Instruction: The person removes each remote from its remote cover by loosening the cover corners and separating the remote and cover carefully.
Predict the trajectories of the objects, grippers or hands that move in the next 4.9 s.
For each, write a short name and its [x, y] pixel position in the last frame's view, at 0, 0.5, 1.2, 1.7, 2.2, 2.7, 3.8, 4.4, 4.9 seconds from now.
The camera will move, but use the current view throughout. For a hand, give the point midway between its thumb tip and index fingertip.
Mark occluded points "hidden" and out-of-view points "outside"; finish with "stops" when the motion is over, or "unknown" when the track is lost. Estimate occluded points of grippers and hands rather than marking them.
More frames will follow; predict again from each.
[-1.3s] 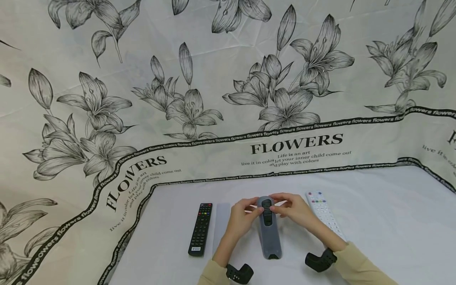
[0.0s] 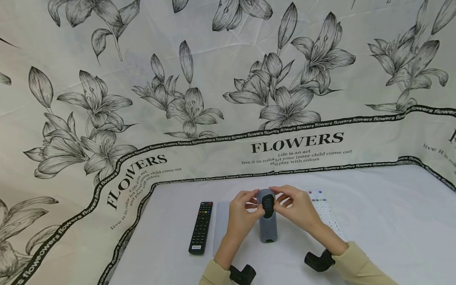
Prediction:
left hand: [267, 197] [265, 198] [265, 198] [262, 200] [266, 201] [262, 199] [267, 206] [265, 201] [260, 196]
right hand: [279, 195] [278, 195] [272, 198] [274, 201] [281, 199] [279, 197] [278, 204] stops

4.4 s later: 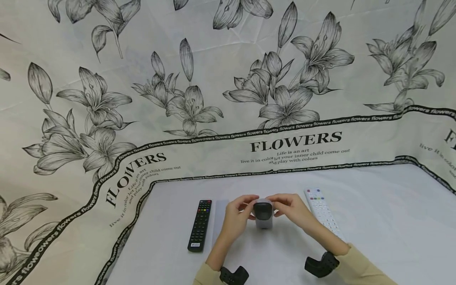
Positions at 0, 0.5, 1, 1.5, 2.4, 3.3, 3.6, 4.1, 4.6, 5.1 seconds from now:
black remote with rounded end: [264, 212] [262, 207] [262, 205] [263, 204] [263, 204] [263, 202] [264, 203] stops
left hand: [264, 199] [259, 195] [261, 205] [263, 207] [264, 209] [264, 209] [264, 210] [264, 213] stops
right hand: [275, 200] [276, 202] [275, 204] [275, 205] [277, 206] [280, 207] [280, 208] [280, 212] stops

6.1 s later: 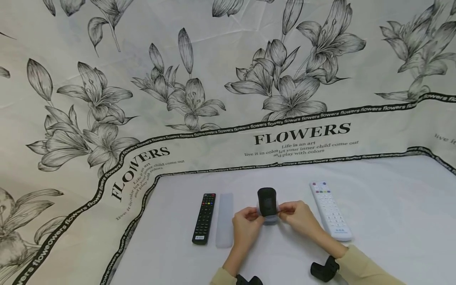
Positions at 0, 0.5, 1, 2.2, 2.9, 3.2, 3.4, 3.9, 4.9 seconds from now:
black remote with rounded end: [268, 203] [268, 201] [268, 205] [268, 208] [268, 205] [267, 203] [267, 204] [269, 213] [267, 223]
translucent silicone remote cover: [270, 219] [270, 218] [270, 220] [271, 223] [271, 223] [271, 222] [271, 223] [269, 204] [264, 200]
left hand: [268, 214] [268, 214] [268, 216] [269, 218] [269, 218] [268, 218] [269, 219] [269, 216] [260, 205]
right hand: [284, 212] [284, 211] [284, 214] [284, 217] [284, 217] [284, 215] [284, 214] [280, 212] [279, 198]

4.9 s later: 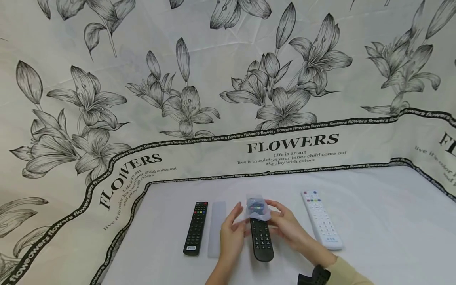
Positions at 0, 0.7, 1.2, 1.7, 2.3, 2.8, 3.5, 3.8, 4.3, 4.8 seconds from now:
translucent silicone remote cover: [257, 207] [262, 205] [265, 208] [261, 208] [268, 212] [266, 211] [265, 202] [267, 200] stops
left hand: [253, 212] [269, 226] [270, 230] [269, 232] stops
right hand: [272, 206] [280, 198] [274, 194] [270, 192] [268, 194] [268, 191] [274, 190] [277, 188] stops

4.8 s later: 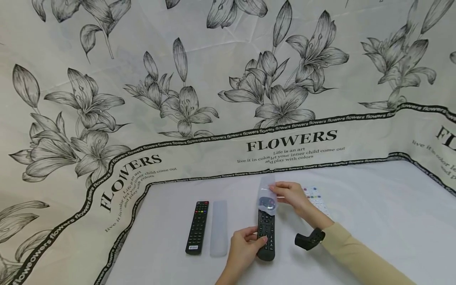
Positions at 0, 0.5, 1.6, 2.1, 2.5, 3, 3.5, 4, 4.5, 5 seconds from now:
black remote with rounded end: [266, 229] [267, 236] [257, 226] [256, 229] [266, 230] stops
translucent silicone remote cover: [267, 195] [268, 197] [267, 203] [267, 205] [266, 206] [267, 205] [267, 205] [270, 202] [273, 204] [276, 205]
left hand: [271, 232] [271, 237] [262, 227] [259, 225] [270, 218] [270, 215] [268, 213] [271, 209] [278, 216] [278, 218]
right hand: [278, 186] [276, 185] [276, 191] [275, 193] [275, 193] [275, 193] [275, 193] [275, 193] [277, 194] [283, 194]

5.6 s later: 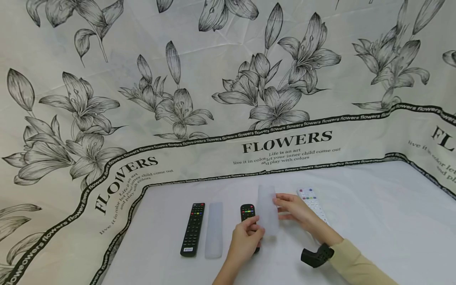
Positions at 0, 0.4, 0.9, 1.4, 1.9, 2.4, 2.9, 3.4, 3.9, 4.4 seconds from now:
translucent silicone remote cover: [268, 211] [273, 219] [271, 225] stops
white remote in clear cover: [314, 208] [314, 208] [314, 208] [314, 208] [314, 208] [314, 208] [314, 208] [317, 217] stops
left hand: [269, 222] [273, 227] [271, 227] [276, 221] [279, 194] [301, 194] [314, 204] [317, 212] stops
right hand: [280, 197] [284, 205] [282, 212] [280, 211] [288, 195] [319, 190] [326, 197] [326, 201] stops

